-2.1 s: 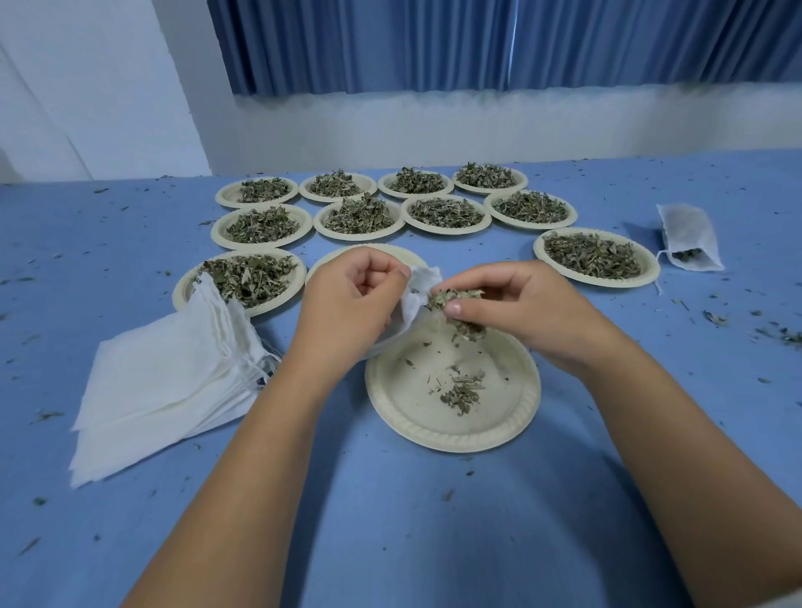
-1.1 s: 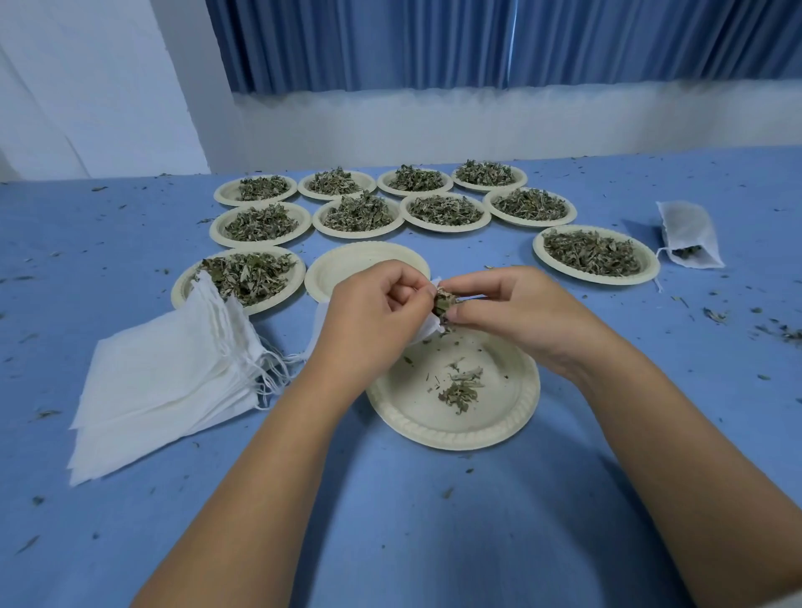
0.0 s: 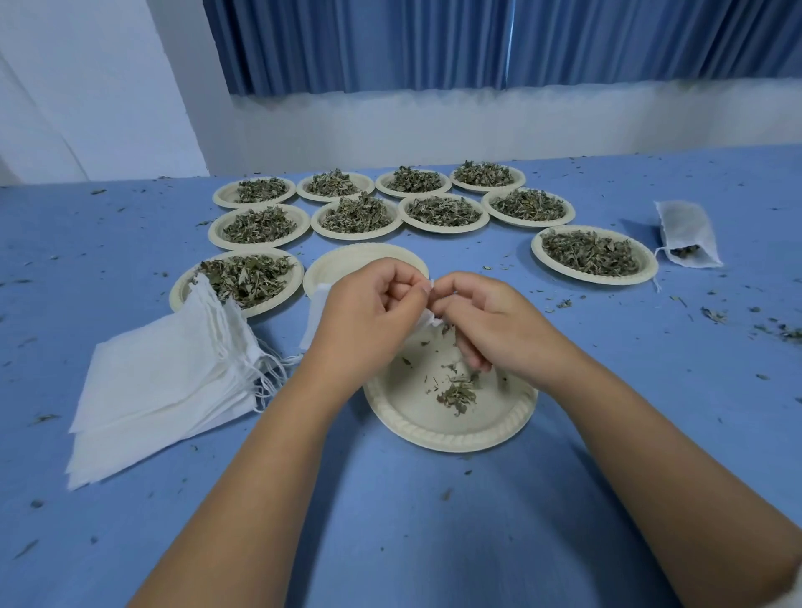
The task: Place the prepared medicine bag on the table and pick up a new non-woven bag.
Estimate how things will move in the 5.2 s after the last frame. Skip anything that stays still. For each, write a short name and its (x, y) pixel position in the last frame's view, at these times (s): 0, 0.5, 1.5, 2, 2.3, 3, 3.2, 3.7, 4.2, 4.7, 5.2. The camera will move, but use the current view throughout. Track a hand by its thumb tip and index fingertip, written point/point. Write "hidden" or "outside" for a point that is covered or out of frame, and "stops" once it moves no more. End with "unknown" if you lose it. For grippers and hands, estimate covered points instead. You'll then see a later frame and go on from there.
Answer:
white non-woven drawstring bag: (424, 320) (421, 298) (420, 300) (417, 301) (417, 298) (414, 315) (412, 312) stops
pinch of dried herbs: (457, 395) (457, 395) (457, 395) (457, 395) (457, 395) (457, 395) (457, 395) (457, 395) (457, 395) (449, 375) (456, 301)
left hand: (422, 286)/(428, 292) (401, 275)/(408, 280) (403, 272)/(409, 280) (403, 271)/(409, 279) (400, 272)/(408, 279) (406, 278)/(415, 284) (397, 272)/(404, 279) (384, 268)/(393, 274) (387, 269)/(396, 275) (390, 269)/(397, 278) (395, 273)/(403, 281)
right hand: (443, 304)/(423, 309) (421, 332)/(445, 309) (442, 289)/(437, 289) (429, 316)/(432, 311) (432, 317)/(429, 316) (427, 330)/(430, 324) (432, 326)/(425, 315) (452, 347)/(408, 352) (444, 412)/(423, 367) (426, 393)/(417, 388) (445, 314)/(431, 302)

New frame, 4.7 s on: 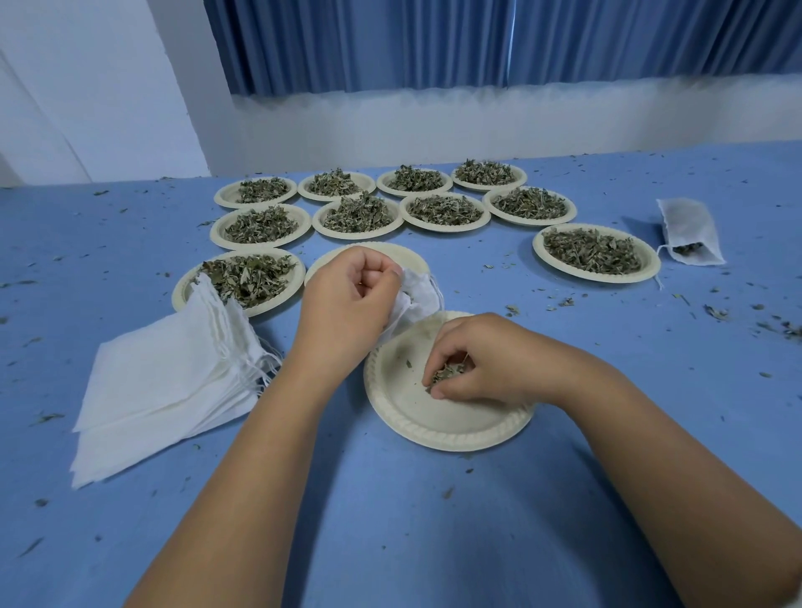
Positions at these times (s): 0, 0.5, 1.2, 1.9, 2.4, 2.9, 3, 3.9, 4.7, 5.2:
white non-woven drawstring bag: (414, 301) (413, 305) (416, 311) (420, 317) (418, 319) (410, 296) stops
pinch of dried herbs: (450, 374) (457, 299) (436, 292) hidden hidden hidden hidden hidden hidden hidden
left hand: (391, 268)/(398, 277) (395, 271)/(404, 280) (406, 275)/(416, 282) (416, 279)/(423, 285) (415, 283)/(421, 288) (383, 269)/(394, 271) (384, 268)/(394, 272) (387, 269)/(396, 273) (395, 262)/(401, 270) (402, 263)/(410, 274)
right hand: (428, 391)/(419, 387) (446, 313)/(432, 301) (445, 302)/(425, 280) (428, 306)/(417, 294) (436, 319)/(409, 318) (437, 351)/(425, 358) (425, 357)/(429, 357) (441, 297)/(449, 291) (416, 321)/(406, 295) (418, 315)/(411, 296)

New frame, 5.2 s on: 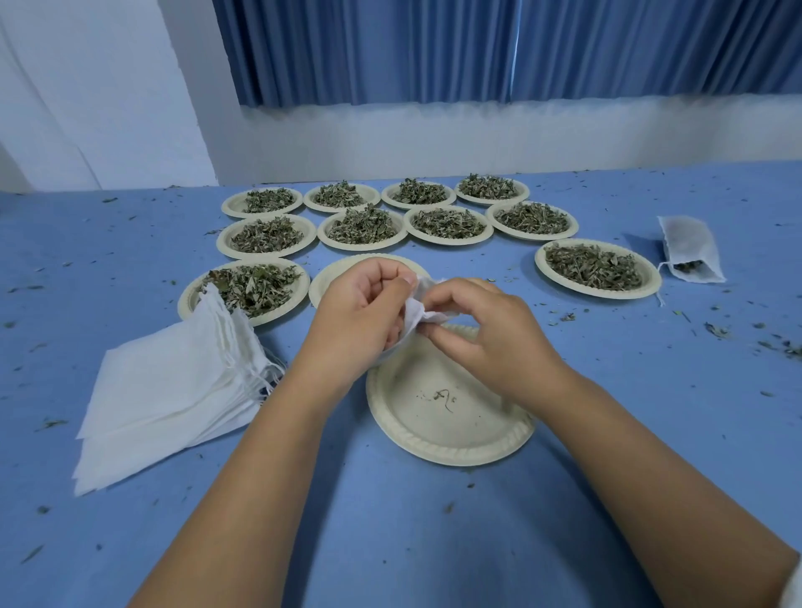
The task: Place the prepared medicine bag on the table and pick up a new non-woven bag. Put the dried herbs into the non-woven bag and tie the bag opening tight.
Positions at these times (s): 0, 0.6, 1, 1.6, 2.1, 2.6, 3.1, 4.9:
white non-woven drawstring bag: (415, 312) (412, 301) (467, 283) (644, 205) (650, 237) (658, 235) stops
nearly empty paper plate: (452, 395) (452, 395) (452, 395) (452, 395) (452, 395) (452, 395) (461, 395) (367, 284)
left hand: (406, 276)/(414, 288) (389, 265)/(396, 276) (466, 281)/(471, 288) (655, 289)/(655, 274) (645, 294)/(642, 282) (639, 289)/(638, 278) (483, 303)/(484, 309) unknown
right hand: (422, 328)/(415, 309) (460, 292)/(445, 284) (480, 282)/(472, 300) (690, 235)/(674, 235) (678, 250)/(681, 252) (687, 246)/(697, 260) (483, 298)/(504, 314) (182, 327)/(244, 309)

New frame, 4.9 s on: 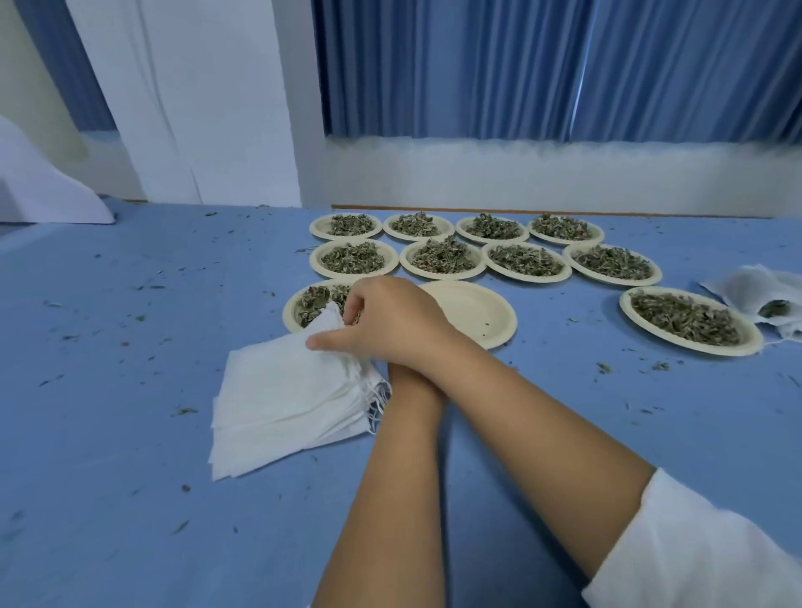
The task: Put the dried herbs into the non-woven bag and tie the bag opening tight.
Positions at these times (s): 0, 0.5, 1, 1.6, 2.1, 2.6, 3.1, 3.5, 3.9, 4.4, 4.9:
white non-woven drawstring bag: (282, 370) (285, 296) (453, 228) (509, 311) (501, 318) (508, 322) (456, 275) (455, 281) (507, 325) (511, 323) (498, 336)
paper plate of dried herbs: (689, 320) (689, 320) (689, 320) (689, 320) (689, 320) (669, 323) (582, 370) (551, 392) (548, 407) stops
right hand: (312, 339)/(357, 327) (344, 282)/(371, 322) (483, 256)/(475, 257) (540, 323)/(542, 334) (637, 320)/(626, 311) (632, 336)/(618, 316) (514, 391)/(501, 363) (470, 415)/(468, 400) (535, 329)/(521, 304) (528, 341)/(508, 333) (539, 349)/(504, 342)

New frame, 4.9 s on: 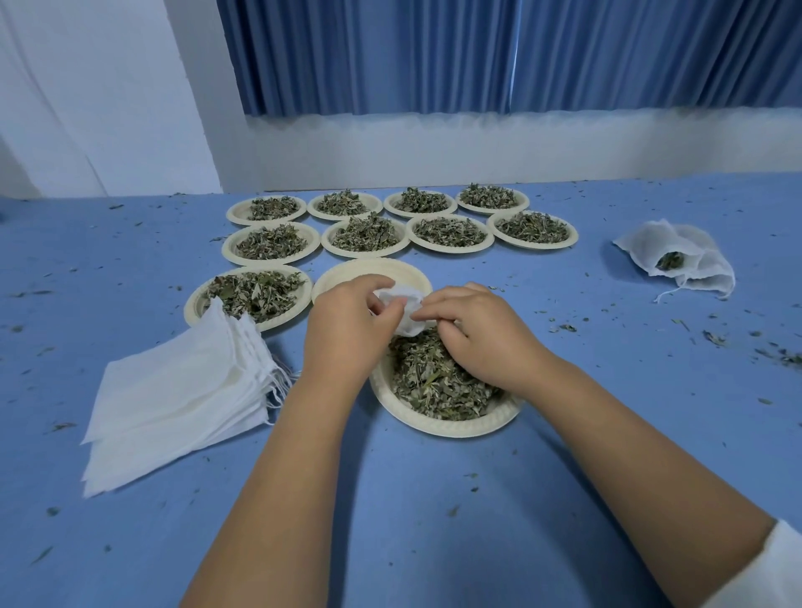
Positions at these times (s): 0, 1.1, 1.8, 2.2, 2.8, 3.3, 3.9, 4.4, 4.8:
white non-woven drawstring bag: (406, 310) (405, 305) (407, 304) (419, 306) (422, 317) (413, 323) (425, 329) (425, 329) (424, 322)
clump of dried herbs: hidden (433, 344) (445, 310) (457, 266) (438, 316) (431, 309) (434, 312) (433, 315) hidden
left hand: (402, 294)/(394, 276) (386, 288)/(390, 291) (390, 287)/(393, 289) (402, 293)/(408, 294) (410, 302)/(432, 303) (412, 302)/(426, 302) (421, 297)/(437, 300) (415, 302)/(433, 308) (416, 289)/(431, 294)
right hand: (444, 319)/(413, 315) (428, 350)/(422, 333) (450, 320)/(447, 302) (464, 276)/(463, 258) (442, 319)/(429, 304) (421, 332)/(426, 290) (432, 326)/(437, 312) (437, 318)/(440, 302) (426, 301)/(444, 288)

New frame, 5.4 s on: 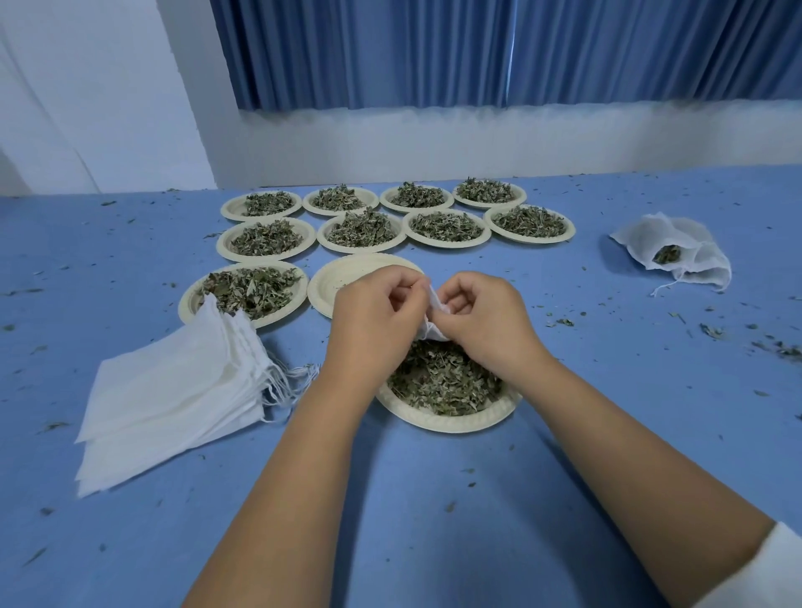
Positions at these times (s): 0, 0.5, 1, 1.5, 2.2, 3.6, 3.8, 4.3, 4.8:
white non-woven drawstring bag: (431, 318) (398, 300) (383, 294) (405, 312) (418, 328) (430, 334) (422, 322) (413, 312) (420, 315)
clump of dried herbs: hidden hidden (423, 339) (441, 289) (440, 318) hidden hidden hidden hidden
left hand: (420, 284)/(435, 291) (369, 264)/(379, 265) (360, 263)/(364, 255) (394, 283)/(405, 295) (410, 298)/(424, 301) (432, 299)/(441, 303) (406, 285)/(418, 288) (393, 276)/(405, 279) (401, 278)/(413, 282)
right hand: (423, 308)/(436, 310) (428, 325)/(425, 314) (418, 347)/(415, 331) (438, 282)/(446, 268) (422, 329)/(420, 313) (427, 314)/(432, 317) (425, 297)/(427, 307) (429, 312)/(440, 309) (444, 302)/(421, 291)

